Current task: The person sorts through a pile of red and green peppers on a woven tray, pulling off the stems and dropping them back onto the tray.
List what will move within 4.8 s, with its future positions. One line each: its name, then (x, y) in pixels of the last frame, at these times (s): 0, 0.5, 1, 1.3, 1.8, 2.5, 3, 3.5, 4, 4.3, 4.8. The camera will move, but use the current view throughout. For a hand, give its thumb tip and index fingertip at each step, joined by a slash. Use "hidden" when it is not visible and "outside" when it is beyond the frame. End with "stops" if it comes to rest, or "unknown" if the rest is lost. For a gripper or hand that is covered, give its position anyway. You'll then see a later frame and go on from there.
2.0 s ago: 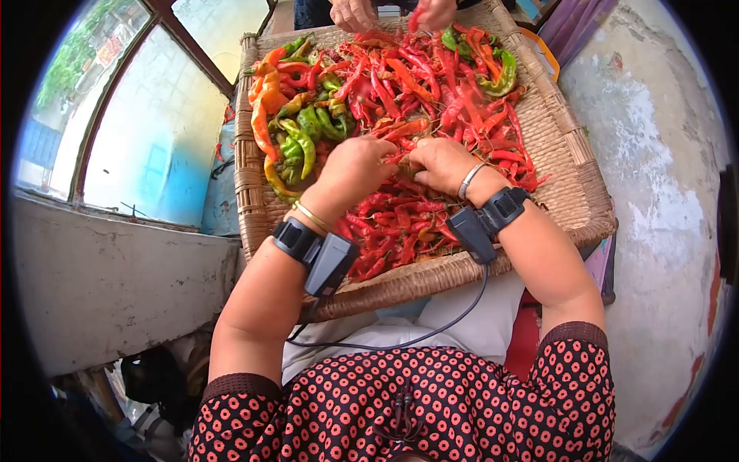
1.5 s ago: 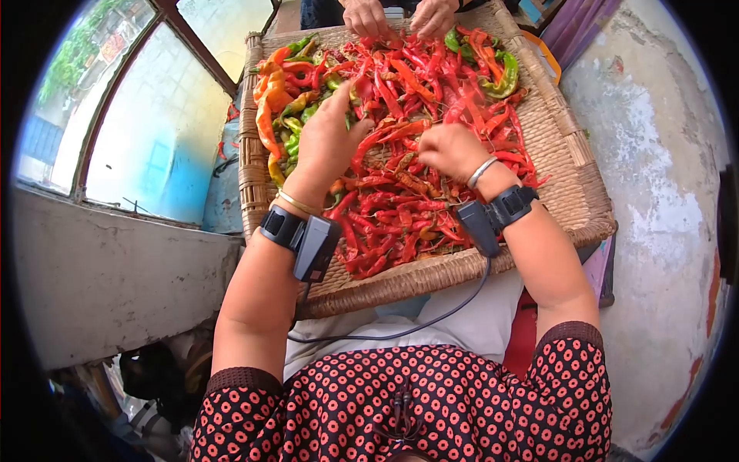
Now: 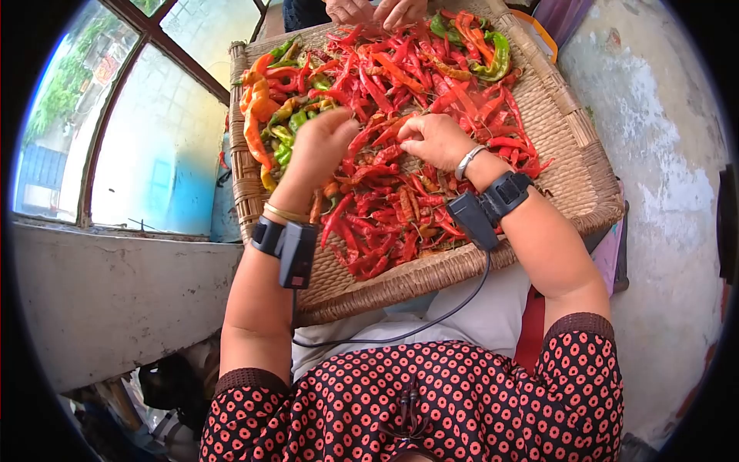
left hand: (360, 121)/(358, 114) (368, 153)/(367, 153) (371, 120)/(376, 123) (365, 120)/(367, 121) (391, 156)/(395, 148) (420, 185)/(417, 182) (405, 186)/(405, 185) (365, 152)/(361, 142) (390, 158)/(387, 157) (395, 146)/(386, 145) (337, 93)/(343, 96)
right hand: (402, 146)/(401, 139) (413, 157)/(409, 149) (393, 153)/(391, 143) (400, 155)/(405, 152) (399, 150)/(403, 159) (407, 148)/(402, 144) (409, 159)/(401, 152) (418, 180)/(413, 166) (423, 169)/(424, 163) (422, 144)/(423, 147) (421, 143)/(432, 145)

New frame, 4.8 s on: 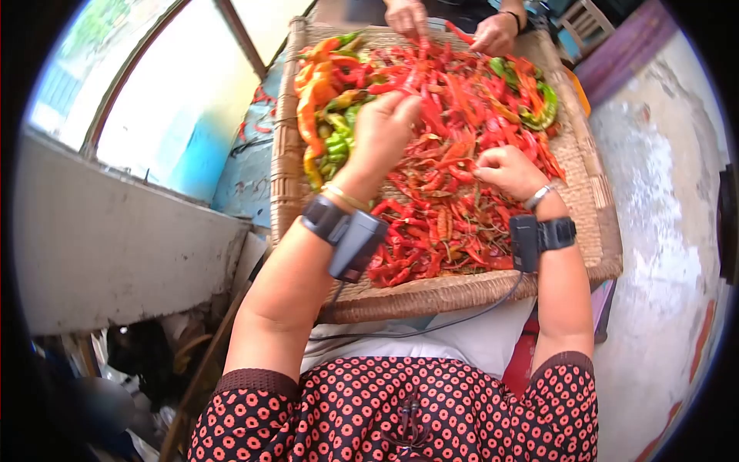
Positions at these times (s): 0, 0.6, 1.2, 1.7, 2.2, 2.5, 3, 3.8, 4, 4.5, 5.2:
long orange-red chili pepper: hidden hidden hidden hidden hidden hidden hidden (466, 154) (467, 150) (427, 92) hidden
left hand: (419, 104)/(419, 108) (458, 186)/(457, 188) (460, 253)/(464, 235) (418, 195)/(419, 191) (455, 186)/(447, 181) (442, 171)/(446, 167) (430, 158)/(438, 138) (482, 179)/(477, 163) (475, 172)/(479, 177) (444, 116)/(444, 103) (455, 205)/(457, 190)
right hand: (475, 173)/(482, 177) (474, 176)/(479, 185) (509, 159)/(518, 136) (494, 172)/(500, 173) (483, 160)/(485, 170) (480, 179)/(480, 165) (485, 192)/(486, 179) (479, 169)/(477, 168) (478, 169)/(474, 169) (486, 192)/(487, 175) (495, 203)/(499, 192)

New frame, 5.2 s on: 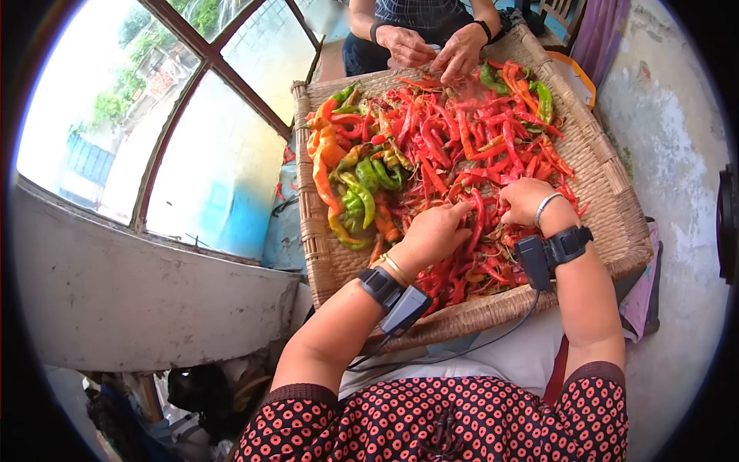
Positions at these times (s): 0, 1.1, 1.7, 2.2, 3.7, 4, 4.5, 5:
thick red chili pepper: hidden hidden hidden hidden (455, 190) (466, 172) (442, 150) hidden
left hand: (466, 232)/(466, 217) (421, 166)/(411, 144) (413, 158)/(411, 150) (409, 247)/(400, 240) (426, 198)/(423, 203) (427, 190)/(423, 175) (396, 148)/(401, 143) (430, 213)/(432, 198)
right hand: (505, 221)/(509, 208) (479, 198)/(484, 202) (473, 208)/(472, 199) (470, 226)/(468, 215) (458, 205)/(453, 182) (466, 188)/(475, 182) (462, 189)/(471, 187) (462, 229)/(471, 215)

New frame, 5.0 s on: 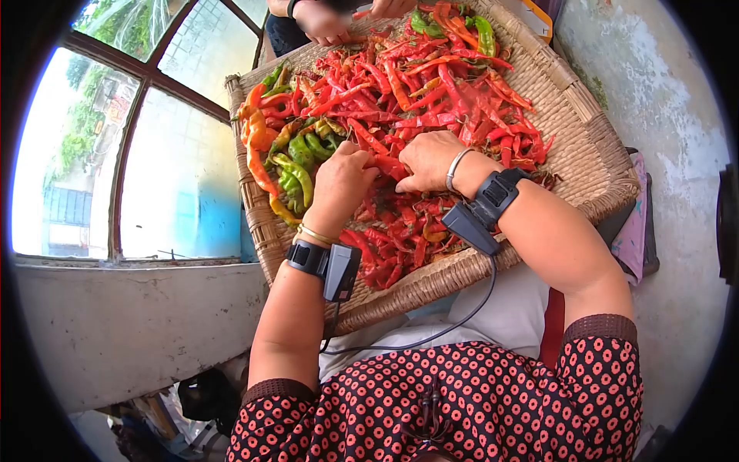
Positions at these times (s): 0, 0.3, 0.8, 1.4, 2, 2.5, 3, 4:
long red chili pepper: (390, 165) (390, 165) (390, 165) (394, 166) (349, 123) hidden hidden hidden
left hand: (370, 176)/(369, 160) (358, 153)/(356, 164) (375, 186)/(358, 186) (327, 141)/(328, 146) (329, 127)/(336, 124) (377, 227)/(373, 223) (436, 245)/(460, 212) (390, 198)/(397, 173)
right hand: (407, 187)/(417, 170) (398, 177)/(403, 170) (411, 176)/(414, 166) (421, 174)/(420, 173) (404, 161)/(404, 160) (408, 165)/(409, 158) (427, 119)/(433, 113) (443, 166)/(439, 157)

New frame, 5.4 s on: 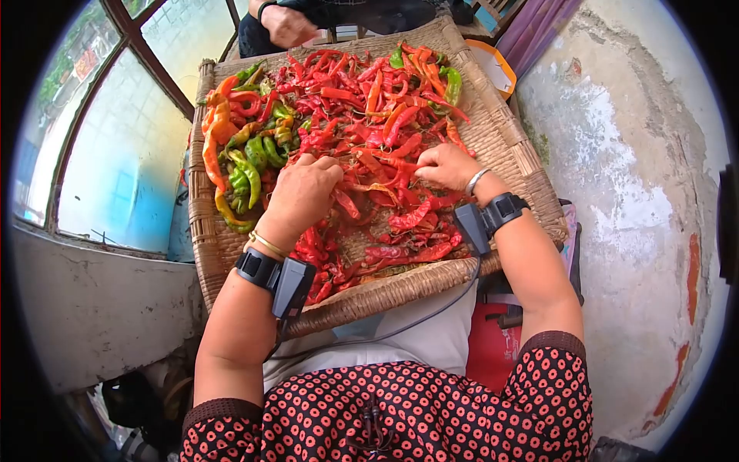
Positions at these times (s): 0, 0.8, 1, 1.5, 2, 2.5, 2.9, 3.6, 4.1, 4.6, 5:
short red chili pepper: hidden hidden hidden hidden hidden hidden (382, 172) (387, 186) (332, 138) hidden hidden
yellow-orange chili pepper: hidden hidden hidden hidden (410, 157) (409, 171) (408, 184) (406, 203) (406, 198) (405, 191) (402, 189)
left hand: (330, 191)/(332, 182) (367, 222)/(359, 215) (365, 224)/(360, 220) (364, 223)/(364, 213) (380, 237)/(383, 194) (394, 209)/(382, 148) (379, 188)/(382, 186) (382, 193)/(390, 188) (329, 150)/(330, 144) (367, 178)/(370, 177) (370, 181)/(373, 180)
right hand: (418, 175)/(422, 174) (424, 164)/(411, 139) (408, 153)/(395, 124) (421, 156)/(416, 153) (426, 145)/(417, 149) (407, 191)/(390, 193) (413, 168)/(396, 159) (372, 194)/(347, 172) (381, 193)/(370, 182) (422, 137)/(394, 141) (411, 137)/(385, 139)

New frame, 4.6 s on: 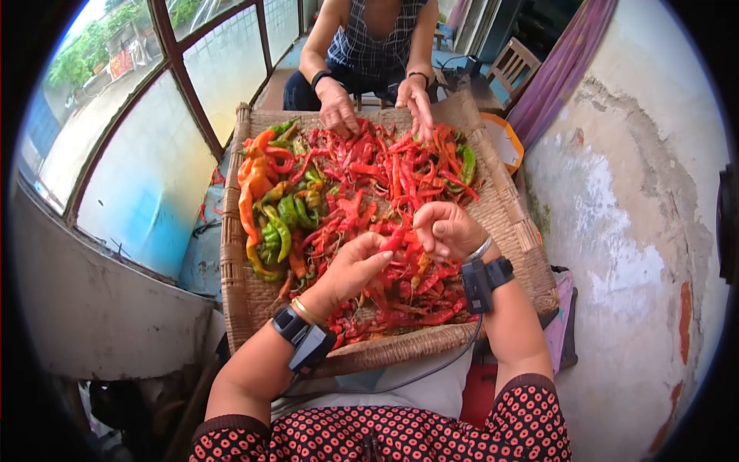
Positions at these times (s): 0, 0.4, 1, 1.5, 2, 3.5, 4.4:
yellow-orange chili pepper: (421, 266) (421, 264) (425, 252) (437, 239) (416, 147) stops
left hand: (391, 252)/(393, 251) (393, 254)/(394, 253) (391, 251)/(393, 251) (388, 251)/(388, 251) (393, 260)/(396, 256) (390, 282)/(388, 272) (393, 279)/(397, 246)
right hand: (440, 224)/(417, 225) (431, 223)/(409, 222) (431, 220)/(435, 214) (451, 204)/(448, 203) (402, 239)/(394, 237) (429, 234)/(440, 231) (457, 189)/(466, 176)

